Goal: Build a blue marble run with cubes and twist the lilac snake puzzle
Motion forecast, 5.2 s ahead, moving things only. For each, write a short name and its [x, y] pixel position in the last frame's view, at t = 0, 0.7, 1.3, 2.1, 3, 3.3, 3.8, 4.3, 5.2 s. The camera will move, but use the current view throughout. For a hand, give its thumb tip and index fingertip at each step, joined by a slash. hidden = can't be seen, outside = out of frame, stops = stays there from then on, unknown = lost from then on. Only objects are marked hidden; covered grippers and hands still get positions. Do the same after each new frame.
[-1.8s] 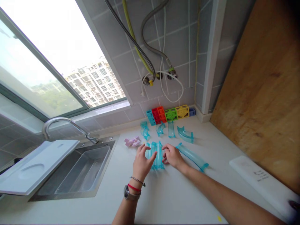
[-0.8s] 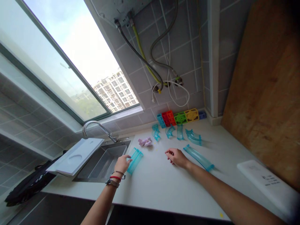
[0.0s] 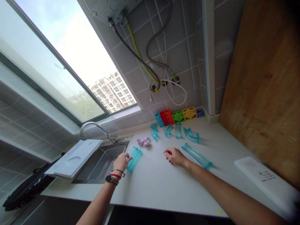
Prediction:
long curved blue track: [179, 130] [179, 130] [179, 130] [179, 130] [179, 127] [178, 130] [174, 136] [162, 137] [158, 147]
long curved blue track: [197, 156] [197, 156] [197, 156] [197, 156] [197, 156] [197, 156] [197, 156] [197, 156] [182, 168]
left hand: [132, 157]/[129, 159] [135, 161]/[137, 157] [135, 160]/[134, 161] [161, 147]/[160, 144] [181, 135]/[181, 136] [179, 136]/[177, 138] [170, 144]/[168, 139] [160, 145]/[159, 145] [152, 141]/[157, 139]
right hand: [165, 154]/[164, 155] [165, 155]/[164, 156] [165, 155]/[164, 156] [165, 155]/[164, 157] [170, 158]/[169, 161] [170, 160]/[170, 163] [165, 155]/[162, 155] [166, 148]/[167, 148] [180, 152]/[179, 148]

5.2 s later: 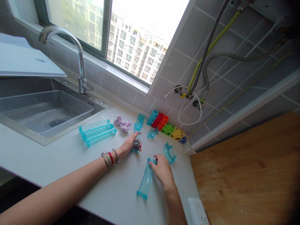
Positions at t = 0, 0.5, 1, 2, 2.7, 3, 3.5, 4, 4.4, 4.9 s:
long curved blue track: [136, 142] [135, 142] [141, 156] [145, 161] [147, 148] [147, 148] [147, 149] [173, 147] [184, 157] [183, 159]
long curved blue track: [147, 178] [146, 181] [152, 160] [149, 162] [151, 152] [151, 152] [151, 154] [176, 150] [187, 158] [186, 159]
left hand: [139, 132]/[141, 133] [140, 132]/[142, 134] [150, 144]/[147, 147] [151, 153]/[153, 150] [148, 146]/[150, 141] [148, 148]/[150, 141] [148, 148]/[150, 140] [147, 142]/[146, 138] [147, 141]/[147, 141] [144, 137]/[147, 143]
right hand: [153, 161]/[154, 156] [145, 165]/[151, 158] [158, 148]/[159, 142] [158, 147]/[156, 145] [145, 153]/[152, 145] [146, 154]/[151, 146] [146, 155]/[152, 145] [172, 153]/[177, 145] [185, 162]/[188, 158] [181, 157]/[187, 152]

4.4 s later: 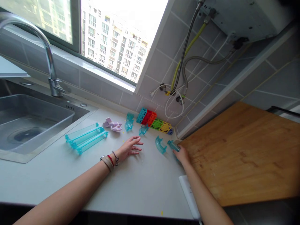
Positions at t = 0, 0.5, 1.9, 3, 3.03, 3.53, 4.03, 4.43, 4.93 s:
long curved blue track: [173, 147] [173, 149] [175, 153] stops
short curved blue track: [160, 146] [160, 146] [144, 142] [150, 137] [150, 136] [148, 133] stops
short curved blue track: [128, 126] [128, 126] [128, 126] [128, 126] [128, 126] [128, 126] [128, 127] [133, 129] [134, 129]
left hand: [141, 138]/[141, 139] [137, 135]/[140, 140] [134, 137]/[135, 136] [134, 141]/[137, 140] [134, 141]/[137, 140] [134, 142]/[137, 140] [134, 143]/[137, 142] [134, 143]/[138, 142] [137, 150]/[142, 150]
right hand: [174, 150]/[176, 146] [171, 146]/[175, 142] [143, 140]/[144, 138] [148, 135]/[149, 131] [148, 135]/[148, 131] [145, 133]/[146, 128] [131, 129]/[130, 125] [134, 132]/[133, 130] [122, 129]/[122, 123]

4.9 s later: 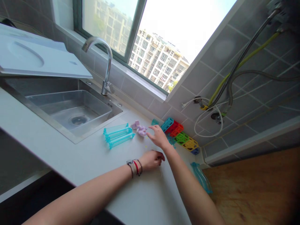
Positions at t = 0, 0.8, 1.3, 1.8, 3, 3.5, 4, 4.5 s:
lilac snake puzzle: [139, 129] [168, 147] [170, 155] [171, 154] [170, 154] [165, 155] [164, 163] [167, 172]
left hand: [159, 160]/[164, 162] [161, 162]/[164, 162] [171, 164]/[171, 160] [170, 160]/[167, 153] [168, 157]/[168, 143] [171, 163]/[168, 160] [169, 169]/[170, 162] [164, 164]/[171, 164]
right hand: [148, 134]/[148, 128] [176, 149]/[173, 149] [176, 162]/[168, 164] [172, 165]/[171, 160] [177, 164]/[175, 160] [175, 166]/[172, 159] [175, 165]/[171, 170] [177, 164]/[171, 172]

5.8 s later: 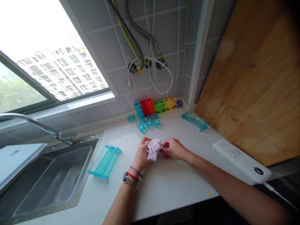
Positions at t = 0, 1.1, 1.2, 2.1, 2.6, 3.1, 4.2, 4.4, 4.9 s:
lilac snake puzzle: [154, 149] [152, 144] [151, 143] [152, 141] [152, 140] [152, 141] [155, 134] [149, 132] [158, 134]
left hand: [157, 150]/[157, 146] [156, 147]/[158, 150] [155, 145]/[158, 148] [157, 146]/[160, 146] [155, 144]/[159, 150] [152, 140]/[156, 151] [156, 145]/[152, 134] [154, 144]/[148, 133] [151, 143]/[154, 136]
right hand: [158, 150]/[164, 150] [159, 151]/[158, 148] [159, 151]/[158, 146] [160, 141]/[161, 144] [156, 148]/[159, 147] [156, 155]/[157, 147] [162, 142]/[166, 139] [160, 142]/[166, 141] [159, 143]/[161, 151]

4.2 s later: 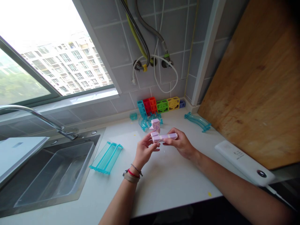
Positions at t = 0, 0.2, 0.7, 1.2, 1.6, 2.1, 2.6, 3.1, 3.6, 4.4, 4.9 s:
lilac snake puzzle: [157, 133] [152, 130] [160, 132] [156, 144] [156, 141] [155, 147] [154, 159] [152, 160] [155, 155] [153, 167] [156, 157]
left hand: [159, 143]/[155, 132] [157, 142]/[151, 131] [153, 141]/[156, 135] [155, 146]/[153, 132] [148, 135]/[154, 133] [155, 140]/[156, 136] [159, 152]/[162, 152] [157, 153]/[160, 156] [158, 150]/[161, 151] [160, 154]/[164, 163] [154, 142]/[165, 151]
right hand: [165, 140]/[169, 138] [163, 140]/[168, 140] [162, 141]/[163, 150] [162, 142]/[162, 142] [163, 139]/[163, 134] [162, 144]/[157, 135] [171, 153]/[164, 154] [170, 154]/[164, 155] [168, 148]/[165, 150] [164, 150]/[160, 149] [168, 140]/[162, 142]

